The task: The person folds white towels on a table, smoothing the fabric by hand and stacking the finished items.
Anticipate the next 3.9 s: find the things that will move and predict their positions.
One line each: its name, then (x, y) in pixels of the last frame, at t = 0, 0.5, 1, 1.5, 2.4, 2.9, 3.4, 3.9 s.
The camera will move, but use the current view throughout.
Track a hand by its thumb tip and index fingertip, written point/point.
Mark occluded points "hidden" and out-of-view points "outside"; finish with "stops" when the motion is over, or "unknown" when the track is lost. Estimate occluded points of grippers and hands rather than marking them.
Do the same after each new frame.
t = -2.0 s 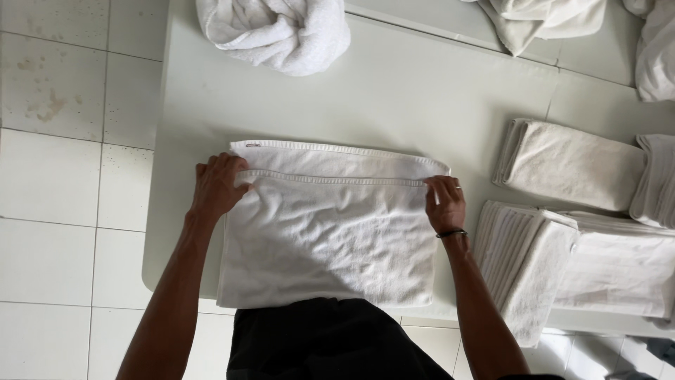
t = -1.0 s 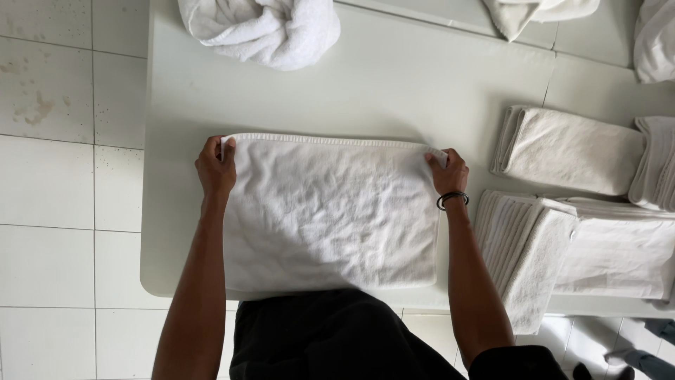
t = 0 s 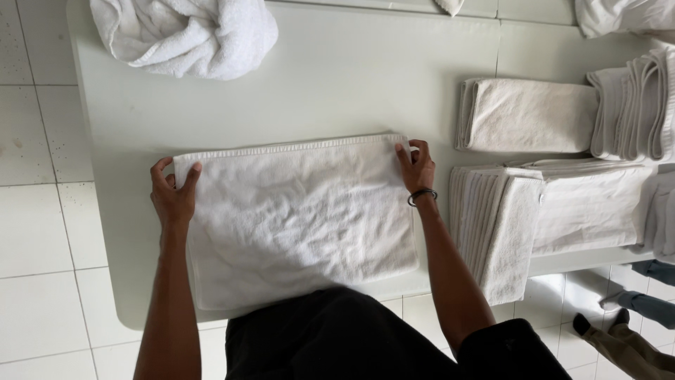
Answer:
left hand: (198, 167)/(173, 163) (204, 291)/(199, 290) (214, 315)/(211, 310) (217, 306)/(204, 314) (277, 295)/(274, 260) (305, 232)/(303, 194) (291, 192)/(271, 156) (264, 315)/(281, 299)
right hand: (397, 144)/(410, 147) (408, 229)/(418, 241) (411, 260)/(413, 265) (409, 265)/(419, 269) (335, 259)/(338, 235) (303, 217)/(304, 189) (338, 160)/(355, 134) (374, 232)/(386, 208)

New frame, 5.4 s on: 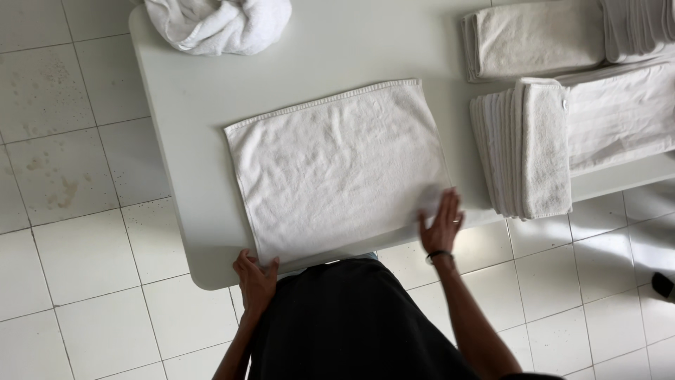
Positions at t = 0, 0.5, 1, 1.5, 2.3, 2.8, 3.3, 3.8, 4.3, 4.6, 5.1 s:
white hemmed hand towel: (337, 174) (341, 165) (344, 181) (339, 217) (371, 189) (365, 191) (356, 197) (311, 223) (310, 225) (311, 225) (312, 219)
left hand: (279, 264)/(250, 254) (285, 237)/(279, 246) (246, 161)/(226, 153) (233, 232)/(239, 232) (367, 115)/(349, 124) (301, 184)/(283, 185) (287, 200)/(277, 202) (243, 256)/(238, 260) (250, 190)/(247, 201) (260, 175)/(256, 179) (266, 169)/(242, 158)
right hand: (419, 211)/(449, 190) (269, 259)/(265, 217) (309, 278)/(299, 256) (356, 316)/(362, 325) (443, 196)/(435, 205) (388, 262)/(388, 268) (389, 264)/(389, 259) (378, 255)/(376, 267) (376, 215)/(378, 223) (373, 197)/(379, 206) (378, 192)/(393, 199)

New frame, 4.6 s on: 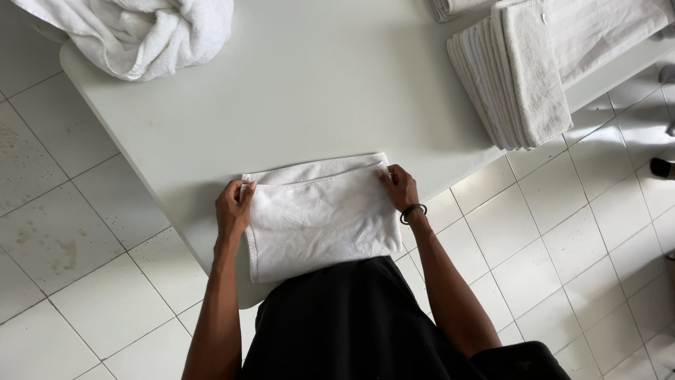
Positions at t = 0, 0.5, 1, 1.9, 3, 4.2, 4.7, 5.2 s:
white hemmed hand towel: (322, 217) (321, 212) (317, 198) (303, 163) (302, 163) (314, 185) (369, 201) (470, 232)
left hand: (256, 184)/(253, 189) (260, 178)/(232, 173) (257, 207)/(250, 222) (281, 210)/(255, 193) (293, 149)/(268, 122) unknown
right hand: (373, 171)/(382, 177) (377, 165)/(394, 166) (382, 174)/(390, 189) (366, 170)/(377, 145) (317, 126)/(316, 97) (376, 178)/(383, 190) (424, 220)/(409, 224) (523, 260)/(512, 266)

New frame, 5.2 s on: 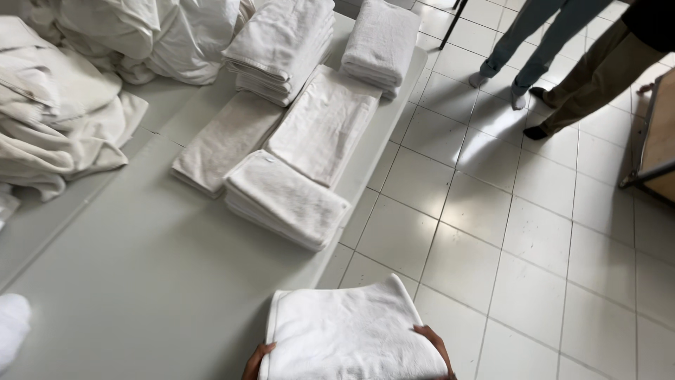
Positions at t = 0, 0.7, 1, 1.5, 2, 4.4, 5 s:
white hemmed hand towel: (350, 338) (422, 203) (396, 124) outside (277, 35) (257, 48) (257, 48)
left hand: (288, 340)/(302, 340) (373, 205)/(378, 199) (346, 139)/(351, 139) (247, 34)/(230, 27) (263, 82)/(254, 98) unknown
right hand: (416, 330)/(414, 341) (481, 201)/(482, 205) (457, 119)/(445, 130) outside (304, 3)/(296, 6) (298, 296)/(278, 300) (221, 360)/(179, 368)

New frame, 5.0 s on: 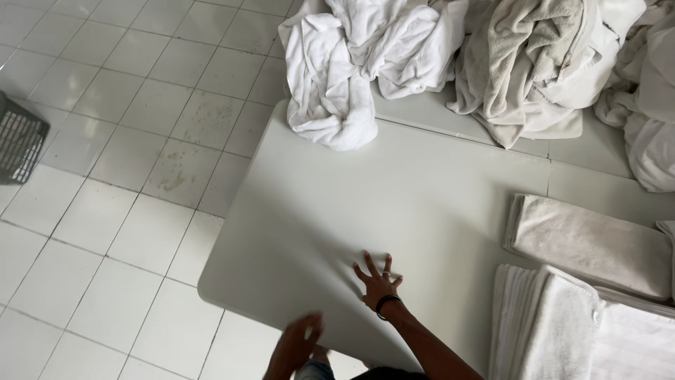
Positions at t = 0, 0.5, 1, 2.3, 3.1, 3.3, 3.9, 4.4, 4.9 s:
white terry towel: (327, 87) (333, 86) (326, 134) (350, 208) (352, 202) (356, 198) (348, 186) (356, 192) (353, 205)
left hand: (322, 330)/(322, 317) (309, 152)/(322, 146) (329, 237)/(335, 236) (225, 220)/(224, 225) (336, 233)/(318, 236) (361, 208)/(344, 158) (364, 272)/(368, 250) (308, 236)/(305, 226) (255, 241)/(259, 230)
right hand: (366, 304)/(354, 268) (359, 296)/(357, 255) (347, 288)/(358, 254) (475, 294)/(481, 304) (450, 281)/(439, 280) (441, 279)/(427, 274) (402, 252)/(384, 249) (520, 295)/(505, 281) (535, 325)/(521, 322)

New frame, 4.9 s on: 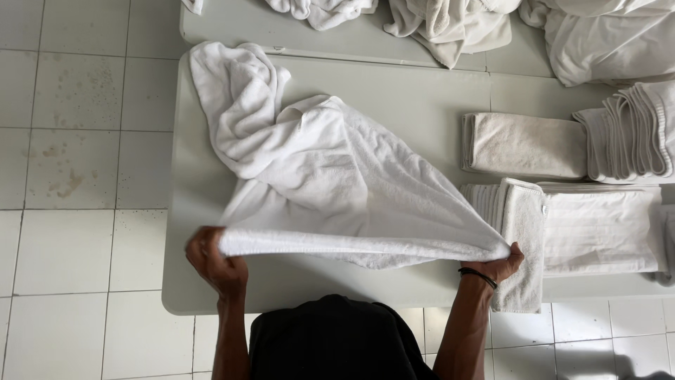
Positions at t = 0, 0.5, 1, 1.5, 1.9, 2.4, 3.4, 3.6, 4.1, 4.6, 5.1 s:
white terry towel: (322, 174) (317, 171) (311, 168) (326, 179) (339, 186) (323, 195) (330, 200) (327, 200) (325, 198) (325, 196) (325, 189)
left hand: (223, 246)/(223, 233) (354, 253)/(342, 244) (346, 257)/(340, 258) (281, 225)/(283, 217) (205, 210)/(205, 200) (184, 250)/(176, 252) (319, 250)/(315, 250) (299, 257)/(294, 257) (312, 233)/(309, 228) (313, 235)/(309, 232) (319, 230)/(318, 229)
right hand: (516, 244)/(500, 243) (371, 234)/(420, 201) (358, 247)/(358, 243) (415, 239)/(417, 250) (489, 241)/(488, 244) (423, 246)/(428, 231) (356, 280)/(354, 248) (371, 276)/(360, 247) unknown

